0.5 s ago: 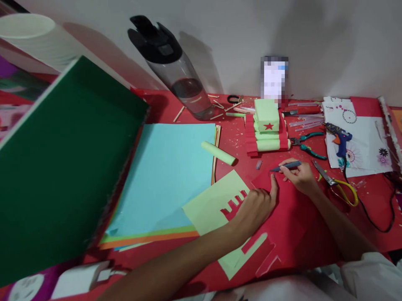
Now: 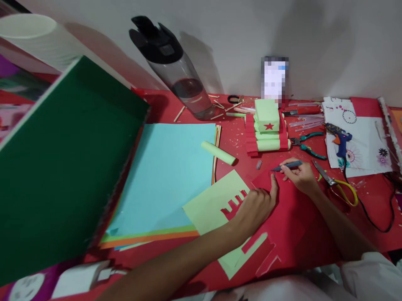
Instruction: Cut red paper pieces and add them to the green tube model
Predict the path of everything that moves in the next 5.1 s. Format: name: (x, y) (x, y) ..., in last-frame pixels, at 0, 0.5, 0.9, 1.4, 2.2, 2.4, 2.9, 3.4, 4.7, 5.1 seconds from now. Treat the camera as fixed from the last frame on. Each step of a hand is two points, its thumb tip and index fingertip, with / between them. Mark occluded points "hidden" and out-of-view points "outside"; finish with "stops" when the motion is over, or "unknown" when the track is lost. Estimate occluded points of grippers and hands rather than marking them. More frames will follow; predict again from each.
dark blue pen: (288, 166) (288, 165) (289, 166) (290, 166) (294, 162) (294, 162) (291, 162) (289, 162) (260, 159) (261, 159)
small grey pen cap: (259, 165) (259, 165) (259, 165) (259, 165) (259, 165) (259, 165) (261, 164) (264, 163) (246, 161) (244, 162)
left hand: (260, 196)/(274, 177) (260, 195)/(275, 176) (260, 195)/(275, 177) (260, 195)/(275, 176) (246, 196)/(250, 181) (239, 186)/(241, 171) (258, 170)/(259, 166) (262, 167)/(260, 165) (239, 163)/(239, 163) (238, 165)/(243, 164)
right hand: (280, 166)/(279, 167) (281, 165)/(281, 167) (282, 165)/(282, 167) (282, 165)/(284, 169) (288, 160)/(287, 162) (287, 160)/(288, 162) (289, 159)/(287, 160) (288, 161)/(288, 161) (286, 165)/(285, 159) (279, 170)/(280, 157)

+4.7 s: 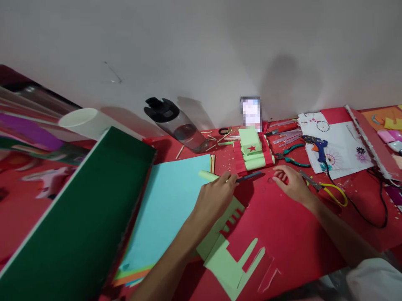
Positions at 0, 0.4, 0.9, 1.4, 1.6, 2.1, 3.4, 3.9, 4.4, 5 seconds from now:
red paper sheet: (272, 224) (272, 224) (272, 224) (272, 226) (273, 227) (268, 209) (272, 166) (236, 136) (228, 130) (153, 105)
scissors with yellow and red handles: (324, 189) (324, 189) (324, 189) (324, 189) (324, 189) (324, 189) (324, 189) (322, 187) (303, 185) (268, 183)
left hand: (232, 183)/(233, 184) (230, 186)/(236, 184) (261, 196)/(265, 181) (263, 193)/(264, 181) (262, 193)/(263, 181) (247, 184)/(237, 183) (248, 180)/(237, 183) (238, 159)/(234, 170) (242, 152)/(240, 152) (226, 141)/(222, 143)
right hand: (273, 178)/(272, 172) (270, 183)/(269, 171) (271, 182)/(267, 173) (278, 176)/(270, 172) (276, 176)/(271, 171) (291, 163)/(292, 151) (291, 156)/(283, 145) (324, 189)/(319, 180) unknown

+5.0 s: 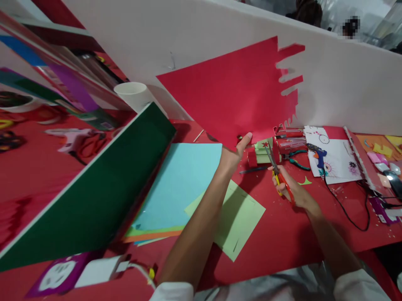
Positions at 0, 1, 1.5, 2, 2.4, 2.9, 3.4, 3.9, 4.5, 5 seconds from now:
red paper sheet: (239, 94) (241, 104) (245, 109) (245, 110) (244, 111) (244, 113) (247, 114) (252, 115) stops
scissors with yellow and red handles: (278, 173) (267, 157) (269, 159) (269, 159) (269, 159) (269, 159) (272, 155) (274, 155) stops
left hand: (252, 132)/(246, 134) (255, 136)/(247, 142) (259, 137)/(251, 143) (258, 137)/(251, 141) (258, 137)/(251, 141) (258, 137)/(252, 140) (259, 139)/(252, 138) (261, 140)/(254, 138) stops
right hand: (273, 184)/(268, 173) (257, 164)/(258, 161) (260, 166)/(260, 163) (259, 166)/(260, 164) (259, 166)/(260, 163) (260, 165)/(260, 163) (265, 165)/(263, 162) (268, 165)/(265, 162) (266, 164)/(266, 162) (267, 171)/(268, 163)

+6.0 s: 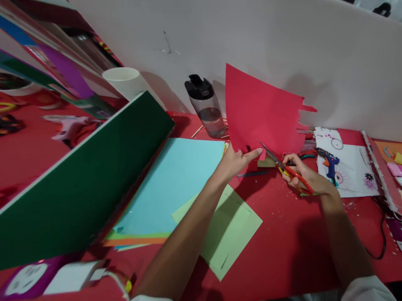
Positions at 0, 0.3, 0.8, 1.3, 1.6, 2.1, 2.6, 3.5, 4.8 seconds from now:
red paper sheet: (263, 115) (269, 119) (270, 121) (269, 122) (268, 122) (261, 124) (273, 137) (269, 139) (269, 140)
left hand: (266, 148)/(257, 145) (270, 154)/(257, 151) (270, 153)/(258, 152) (268, 153)/(259, 154) (269, 153)/(260, 150) (269, 154)/(259, 155) (271, 144)/(264, 139) (267, 142)/(258, 142) (269, 149)/(259, 141)
right hand: (287, 182)/(285, 168) (288, 181)/(285, 172) (287, 184)/(285, 173) (282, 185)/(285, 173) (281, 180)/(285, 172) (284, 177)/(289, 168) (277, 174)/(284, 165) (271, 175)/(278, 170) (276, 177)/(283, 172)

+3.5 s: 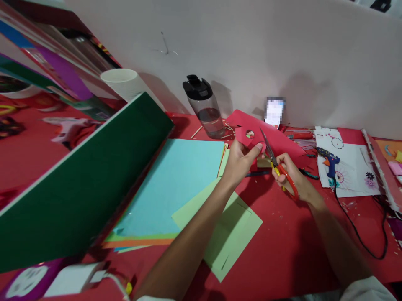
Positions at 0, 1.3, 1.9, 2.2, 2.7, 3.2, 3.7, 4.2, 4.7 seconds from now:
red paper sheet: (269, 139) (269, 140) (271, 141) (271, 141) (271, 143) (282, 144) (276, 145) stops
left hand: (266, 142)/(257, 142) (269, 149)/(258, 141) (271, 153)/(262, 143) (271, 154)/(262, 144) (269, 157)/(260, 147) (273, 147)/(261, 143) (266, 142)/(261, 156) (268, 144)/(264, 155) (270, 146)/(263, 156)
right hand: (271, 175)/(278, 170) (276, 177)/(283, 172) (276, 180)/(282, 174) stops

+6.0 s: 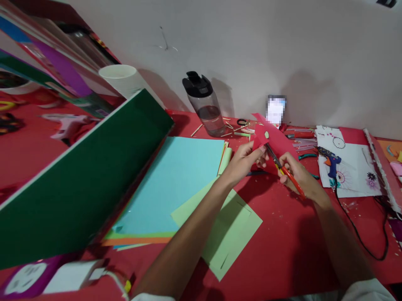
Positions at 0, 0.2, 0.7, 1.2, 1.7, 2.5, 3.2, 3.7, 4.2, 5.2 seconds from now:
left hand: (270, 146)/(265, 156) (269, 146)/(265, 157) (270, 147)/(260, 160) (271, 154)/(251, 162) (270, 156)/(250, 163) (268, 140)/(264, 154) (268, 145)/(258, 159) (271, 147)/(258, 160) (273, 149)/(259, 162) (269, 144)/(262, 157)

